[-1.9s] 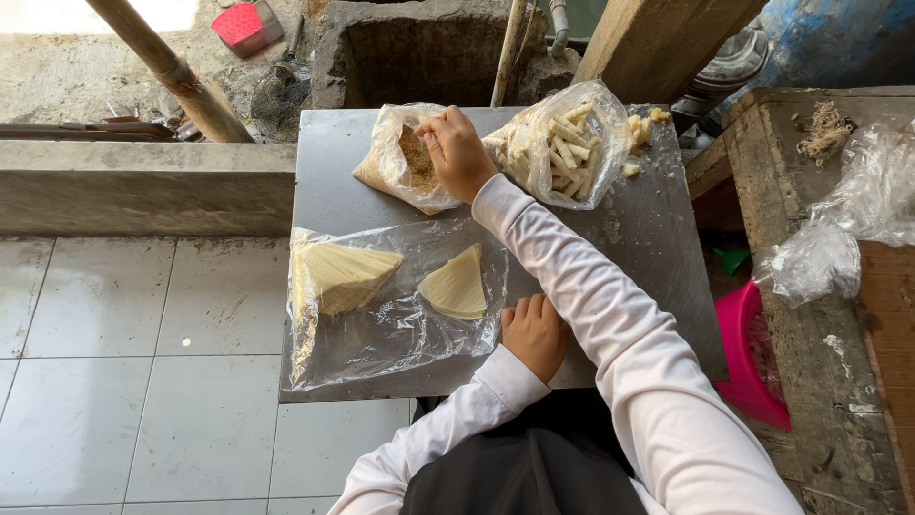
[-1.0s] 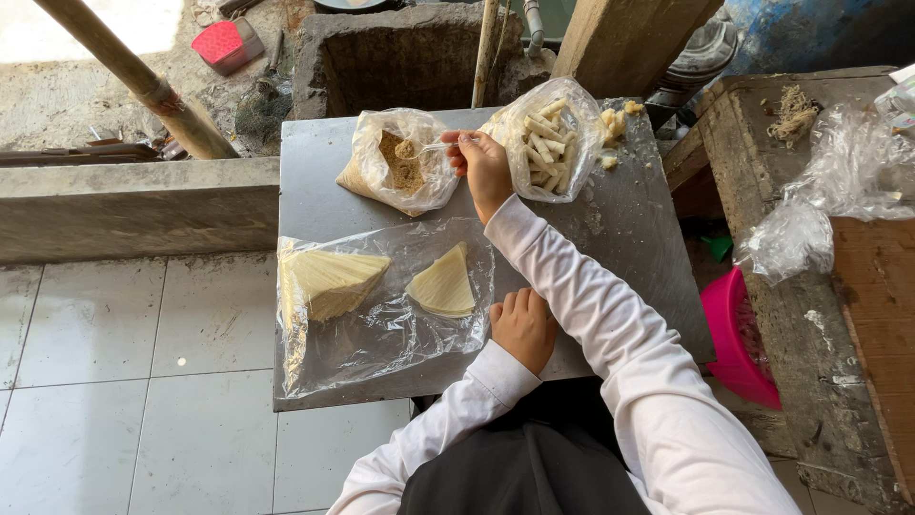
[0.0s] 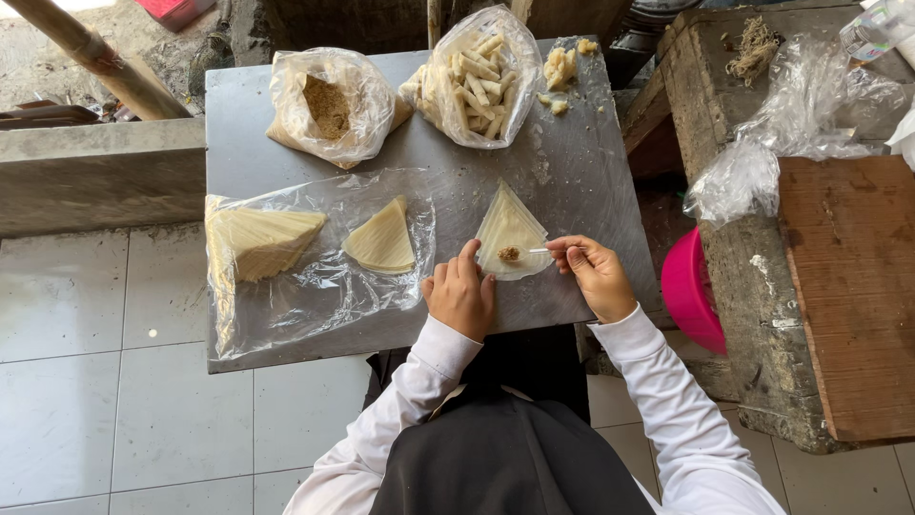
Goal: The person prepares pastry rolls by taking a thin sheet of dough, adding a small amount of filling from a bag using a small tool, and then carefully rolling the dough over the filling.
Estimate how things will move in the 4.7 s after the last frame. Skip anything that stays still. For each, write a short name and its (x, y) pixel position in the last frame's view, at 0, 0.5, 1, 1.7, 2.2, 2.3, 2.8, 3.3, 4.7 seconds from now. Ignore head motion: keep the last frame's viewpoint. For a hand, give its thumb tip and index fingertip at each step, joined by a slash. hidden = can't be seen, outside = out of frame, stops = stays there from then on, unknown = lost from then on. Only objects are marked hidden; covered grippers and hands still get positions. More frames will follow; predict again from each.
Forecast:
small clear plastic spoon: (532, 252) (553, 249) (376, 105) hidden hidden hidden hidden hidden hidden
left hand: (490, 280)/(475, 242) (484, 276)/(474, 241) (478, 285)/(475, 247) (476, 272)/(475, 244) (500, 269)/(504, 239) (501, 271)/(508, 238) (506, 267)/(516, 242) (497, 250)/(507, 224) (513, 265)/(509, 226)
right hand: (570, 249)/(551, 247) (591, 250)/(575, 248) (400, 94)/(393, 92) (544, 246)/(551, 236) (541, 257)/(543, 255) (537, 256)/(538, 248) (524, 259)/(524, 249) (519, 258)/(516, 250) (517, 243)/(515, 240)

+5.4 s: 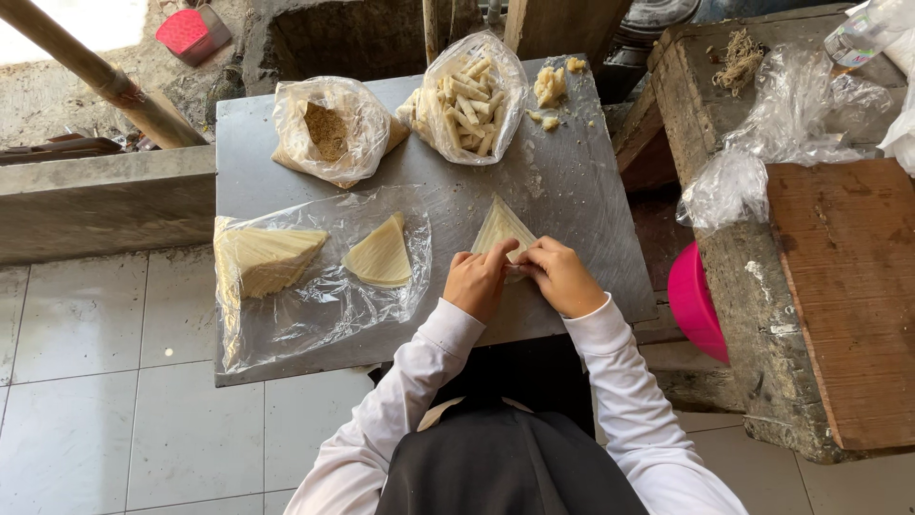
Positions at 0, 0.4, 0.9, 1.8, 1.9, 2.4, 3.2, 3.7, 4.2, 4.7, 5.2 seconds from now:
thin triangular dough sheet: (506, 239) (505, 233) (505, 235) (507, 237) (504, 236) (502, 236) (491, 219) (536, 139) hidden hidden hidden
left hand: (504, 267)/(513, 243) (498, 253)/(499, 224) (502, 259)/(507, 240) (503, 259)/(499, 235) (500, 259)/(501, 237) (495, 250)/(494, 231) (484, 269)/(458, 220) (483, 270)/(465, 228) (480, 270)/(465, 234) (472, 274)/(464, 264) (475, 281)/(468, 262)
right hand: (523, 269)/(519, 261) (516, 251)/(520, 242) (519, 260)/(519, 256) (516, 258)/(520, 252) (516, 266)/(520, 255) (510, 253)/(516, 244) (499, 218)/(504, 209) (557, 132)/(543, 138) (451, 67)/(461, 71) (330, 125)/(329, 122) (350, 114)/(344, 127)

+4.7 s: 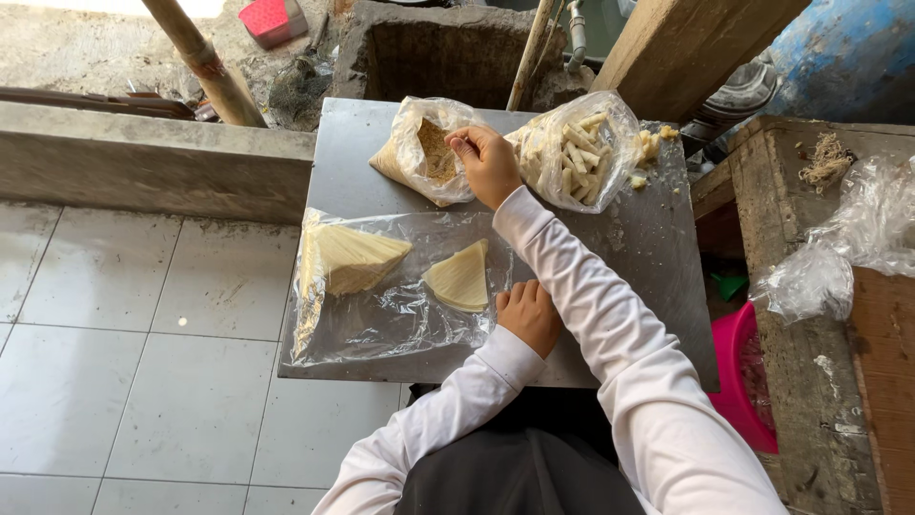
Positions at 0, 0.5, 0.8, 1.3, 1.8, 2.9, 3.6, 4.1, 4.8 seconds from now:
small clear plastic spoon: (448, 147) (453, 150) (461, 149) (522, 140) (612, 283) (500, 152) hidden hidden hidden
left hand: (551, 311)/(546, 299) (553, 318)/(551, 298) (554, 319)/(547, 298) (563, 312)/(556, 277) (559, 308)/(557, 273) (569, 307)/(567, 277) (570, 301)/(580, 271) (578, 317)/(596, 284) (581, 300)/(589, 278)
right hand: (450, 141)/(448, 137) (467, 134)/(457, 145) (499, 133)/(481, 141) (584, 144)/(568, 143) (667, 279)/(648, 281) (511, 153)/(503, 145) (611, 306)/(620, 303) (609, 296)/(615, 289) (592, 305)/(591, 299)

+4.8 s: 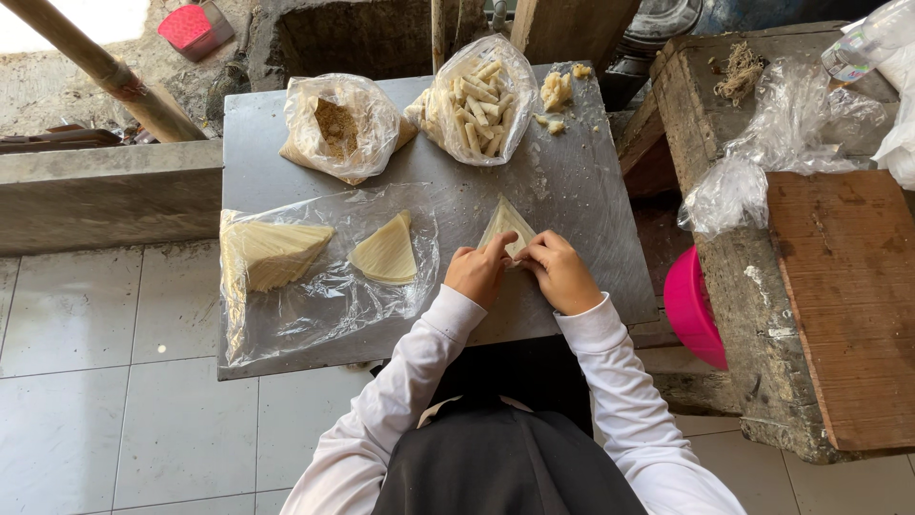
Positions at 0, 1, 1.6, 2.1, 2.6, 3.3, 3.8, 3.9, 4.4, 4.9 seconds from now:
left hand: (508, 260)/(512, 236) (503, 250)/(505, 228) (502, 258)/(503, 237) (502, 260)/(505, 238) (500, 252)/(499, 227) (492, 238)/(474, 203) (489, 270)/(474, 237) (489, 268)/(473, 247) (479, 270)/(468, 253) (480, 283)/(468, 262)
right hand: (522, 263)/(519, 257) (516, 251)/(522, 244) (517, 257)/(523, 247) (518, 256)/(523, 247) (515, 252)/(520, 243) (512, 245)/(520, 231) (410, 126)/(430, 91) (372, 159)/(367, 129) (345, 150)/(344, 142) (328, 94)/(328, 96)

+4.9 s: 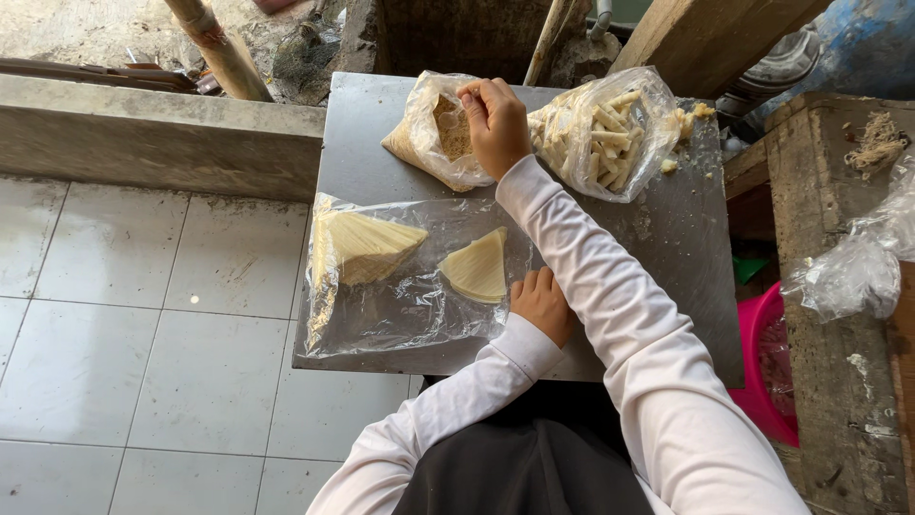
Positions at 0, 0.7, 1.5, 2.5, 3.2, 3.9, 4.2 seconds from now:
small clear plastic spoon: (462, 109) (473, 141) (500, 113) (619, 283) (554, 145) hidden hidden
left hand: (567, 310)/(559, 288) (572, 305)/(564, 288) (571, 297)/(566, 273) (584, 292)/(588, 262) (581, 296)/(587, 277) (585, 298)/(596, 272) (584, 301)/(606, 274)
right hand: (463, 92)/(461, 93) (502, 120)/(491, 128) (560, 102)/(547, 105) (659, 278)/(649, 277) (591, 137)/(567, 135) (636, 296)/(646, 292) (635, 289)/(641, 288)

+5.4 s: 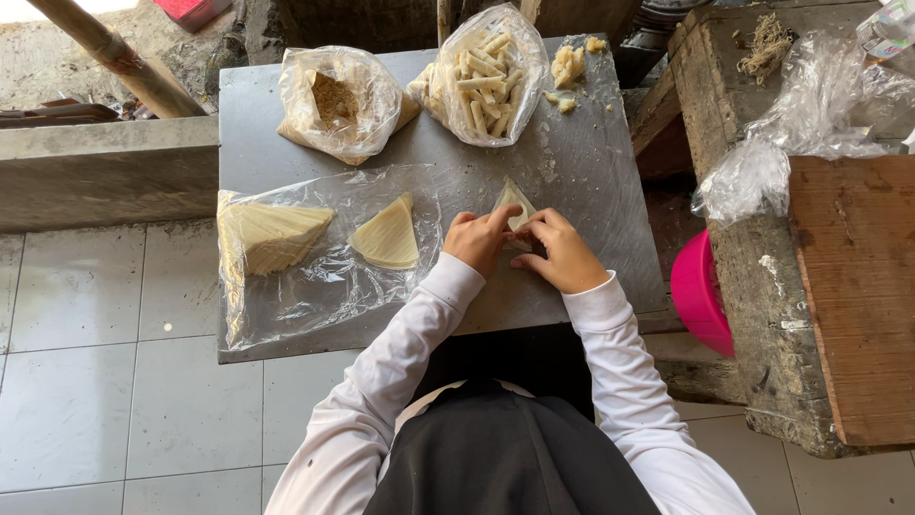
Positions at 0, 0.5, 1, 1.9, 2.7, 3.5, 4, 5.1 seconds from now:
thin triangular dough sheet: (516, 215) (511, 212) (511, 214) (510, 217) (506, 221) (523, 138) hidden hidden
left hand: (511, 232)/(518, 208) (506, 229)/(507, 203) (502, 231)/(508, 213) (502, 228)/(497, 208) (498, 234)/(491, 213) (479, 210)/(471, 184) (487, 236)/(486, 233) (497, 239)/(488, 223)
right hand: (517, 261)/(518, 239) (517, 227)/(519, 218) (519, 231)/(524, 225) (516, 228)/(520, 217) (516, 233)/(521, 225) (537, 146)/(540, 148) (348, 132)/(339, 103) (348, 111)/(349, 116)

